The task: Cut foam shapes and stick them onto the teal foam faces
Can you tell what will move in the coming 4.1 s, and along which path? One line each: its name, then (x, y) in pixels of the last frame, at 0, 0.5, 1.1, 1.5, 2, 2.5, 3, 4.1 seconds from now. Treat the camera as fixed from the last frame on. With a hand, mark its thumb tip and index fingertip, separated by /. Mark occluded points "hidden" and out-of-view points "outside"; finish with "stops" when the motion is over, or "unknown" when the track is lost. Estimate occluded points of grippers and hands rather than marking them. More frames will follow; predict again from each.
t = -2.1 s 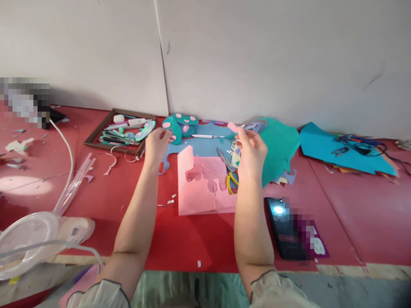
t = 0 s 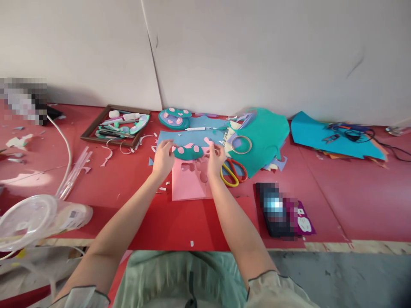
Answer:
small curved pink foam piece: (207, 141) (191, 155) stops
left hand: (170, 154)/(179, 149) (178, 157)/(178, 147) (184, 161)/(185, 159) (178, 158)/(181, 155) (180, 158)/(179, 155) (179, 155)/(175, 156) (179, 154)/(177, 154) (184, 161)/(185, 160)
right hand: (214, 143)/(213, 146) (193, 152)/(197, 157) (190, 155)/(198, 160) (196, 154)/(200, 158) (193, 154)/(200, 160) (202, 148)/(201, 156) (201, 150)/(202, 158) (206, 152)/(204, 154)

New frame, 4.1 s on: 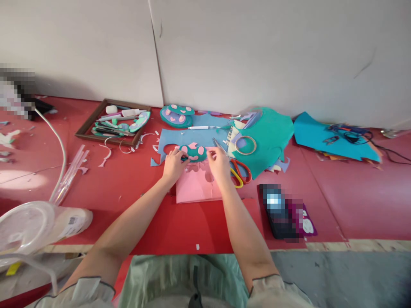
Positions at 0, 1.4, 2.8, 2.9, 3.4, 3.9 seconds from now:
small curved pink foam piece: (193, 157) (199, 107) (205, 121) stops
scissors with red and yellow handles: (232, 163) (226, 122) (237, 117) (236, 117) (234, 118) (227, 119)
left hand: (187, 161)/(188, 160) (197, 115)/(191, 117) (209, 126)/(204, 127) (209, 125)/(204, 126) (205, 131)/(207, 125) (202, 124)/(200, 125)
right hand: (210, 153)/(208, 154) (211, 121)/(218, 132) (215, 120)/(222, 125) (213, 120)/(223, 125) (211, 119)/(229, 124) (209, 121)/(225, 124)

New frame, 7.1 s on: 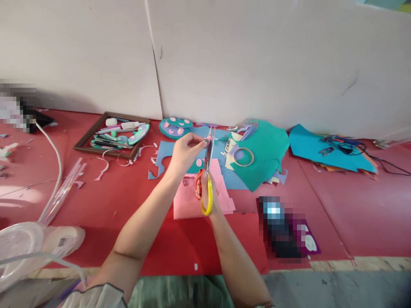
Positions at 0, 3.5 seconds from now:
left hand: (208, 142)/(204, 146) (197, 142)/(197, 135)

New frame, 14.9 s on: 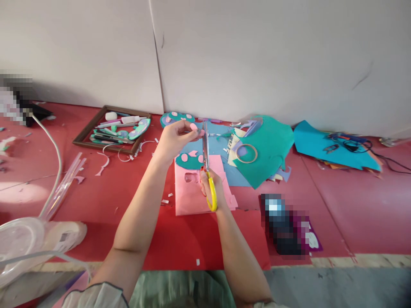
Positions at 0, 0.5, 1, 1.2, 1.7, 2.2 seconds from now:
small curved pink foam piece: (198, 130) (197, 128) (206, 129) (199, 143) (198, 161) (196, 151)
scissors with red and yellow handles: hidden hidden (221, 164) (231, 162) (235, 165) (226, 161)
left hand: (203, 130)/(194, 133) (201, 129)/(194, 131) (203, 131)/(202, 133) (195, 146)/(196, 148) (194, 164)/(191, 164) (197, 153)/(193, 154)

